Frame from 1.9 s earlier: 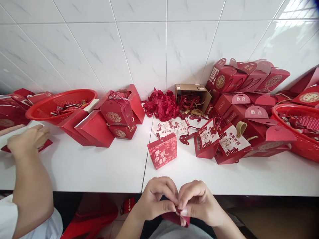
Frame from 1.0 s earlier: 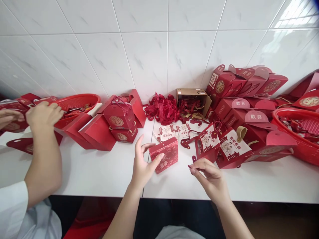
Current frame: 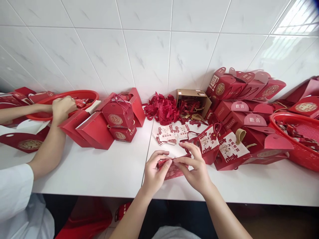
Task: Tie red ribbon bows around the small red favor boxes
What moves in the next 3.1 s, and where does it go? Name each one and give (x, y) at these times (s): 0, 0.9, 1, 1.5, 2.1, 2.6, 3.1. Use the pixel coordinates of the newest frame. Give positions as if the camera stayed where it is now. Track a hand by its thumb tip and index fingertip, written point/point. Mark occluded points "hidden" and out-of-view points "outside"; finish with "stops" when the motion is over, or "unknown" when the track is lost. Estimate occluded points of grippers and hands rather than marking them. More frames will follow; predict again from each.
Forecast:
red gift bag with gold print: (172, 169) (178, 191) (178, 193) (180, 192) (179, 196) stops
short red handle strap: (178, 159) (188, 175) (189, 175) (197, 171) (192, 182) (192, 184) (191, 188)
left hand: (170, 160)/(172, 160) (187, 176)/(193, 171) (189, 178)/(197, 175) (194, 163)/(199, 165) (178, 181)/(186, 183) (178, 185)/(182, 187) (179, 195)/(179, 188)
right hand: (178, 160)/(174, 163) (181, 195)/(186, 156) (181, 195)/(186, 156) (181, 195)/(184, 163) (179, 194)/(183, 190) (179, 192)/(184, 188) (183, 193)/(179, 186)

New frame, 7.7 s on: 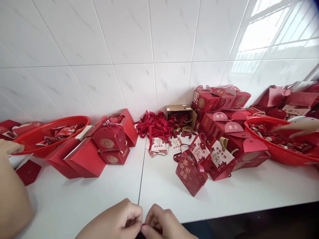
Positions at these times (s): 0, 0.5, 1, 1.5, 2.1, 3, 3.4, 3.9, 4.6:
small red favor box: (110, 136) (108, 134) (147, 182) (168, 211) (169, 218) (168, 213) (167, 218) (167, 216) (169, 215)
red satin ribbon: (142, 229) (161, 216) (173, 211) (185, 206) (177, 230) (180, 214) (160, 198) (159, 199) (162, 190)
left hand: (145, 234)/outside (121, 138)/(105, 133) (146, 191)/(136, 162) (155, 227)/(165, 191) (169, 199)/(172, 204) (148, 198)/(146, 197) (148, 198)/(145, 196) (152, 189)/(155, 187) (158, 192)/(156, 199)
right hand: outside/(141, 230) (161, 209)/(166, 222) unknown

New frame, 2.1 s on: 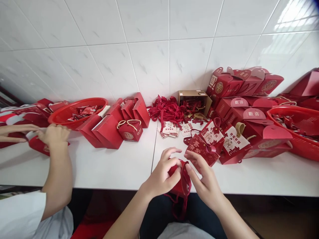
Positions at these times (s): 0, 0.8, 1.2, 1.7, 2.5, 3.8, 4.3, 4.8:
red satin ribbon: (185, 189) (190, 175) (171, 166) (169, 167) (173, 161) (178, 175) (178, 174) (186, 171)
left hand: (179, 167)/(181, 171) (160, 165)/(158, 165) (160, 165)/(157, 164) (164, 159)/(166, 158) (169, 162)/(167, 168) (166, 176)/(165, 163) (145, 165)/(147, 161) (134, 153)/(134, 151)
right hand: (185, 165)/(184, 154) (202, 174)/(199, 184) (175, 165)/(173, 174) (173, 166)/(171, 175) (172, 163)/(175, 171) (199, 176)/(195, 173) (217, 170)/(214, 171) (229, 163)/(229, 162)

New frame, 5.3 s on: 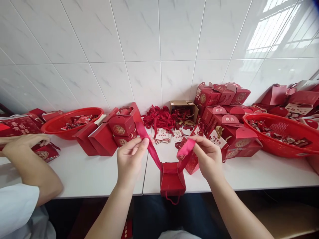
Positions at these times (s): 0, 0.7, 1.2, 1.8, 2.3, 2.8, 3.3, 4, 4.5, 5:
red satin ribbon: (170, 167) (178, 143) (166, 153) (167, 154) (174, 156) (170, 149) (173, 153) (172, 170) (172, 171) (173, 175)
left hand: (147, 141)/(147, 138) (173, 145)/(162, 143) (164, 142)/(163, 139) (165, 144)/(166, 142) (164, 150)/(162, 141) (165, 148)/(168, 161) (156, 164)/(157, 155) (152, 173)/(152, 172) (165, 171)/(157, 175) (157, 175)/(157, 182)
right hand: (190, 142)/(190, 140) (175, 148)/(169, 145) (177, 152)/(165, 147) (180, 151)/(167, 148) (193, 153)/(182, 144) (185, 155)/(174, 152) (202, 157)/(193, 150) (196, 179)/(194, 173) (183, 169)/(182, 164) (193, 177)/(195, 185)

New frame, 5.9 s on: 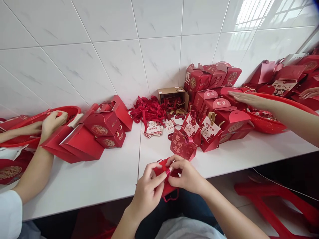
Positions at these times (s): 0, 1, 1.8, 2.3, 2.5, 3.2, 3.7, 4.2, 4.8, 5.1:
small red favor box: (167, 178) (163, 176) (162, 178) (162, 177) stops
red satin ribbon: (166, 171) (159, 174) (162, 174) (160, 172) (159, 173) (156, 172) (153, 176) (154, 173) stops
left hand: (160, 178)/(171, 172) (151, 177)/(150, 183) (153, 172)/(148, 177) (146, 167)/(149, 170) (148, 167)/(149, 172) (145, 178)/(144, 174) (149, 184)/(147, 188) (152, 191)/(150, 198) (151, 192)/(148, 201) (160, 198)/(150, 183)
right hand: (169, 178)/(169, 180) (177, 171)/(178, 174) (178, 176)/(180, 177) (178, 178)/(181, 179) (178, 177)/(181, 178) (173, 169)/(169, 161) (161, 173)/(160, 173) stops

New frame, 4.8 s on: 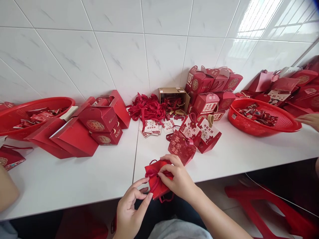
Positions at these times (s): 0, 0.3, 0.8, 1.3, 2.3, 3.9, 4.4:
small red favor box: (159, 179) (158, 178) (146, 161) (147, 139) (161, 139) stops
red satin ribbon: (156, 175) (154, 176) (144, 157) (146, 131) (160, 132) stops
small red favor box: (98, 119) (98, 119) (98, 119) (98, 119) (98, 119) (137, 165) (152, 166)
red satin ribbon: hidden hidden hidden hidden (150, 161) hidden (189, 181)
left hand: (147, 194)/(144, 203) (157, 201)/(147, 184) (147, 172)/(127, 154) (141, 149)/(142, 143) (147, 198)/(146, 199) (137, 175)/(128, 153) (148, 170)/(152, 154)
right hand: (160, 173)/(159, 176) (160, 173)/(158, 174) (176, 172)/(174, 166) (169, 176)/(166, 177) (161, 187)/(152, 172) unknown

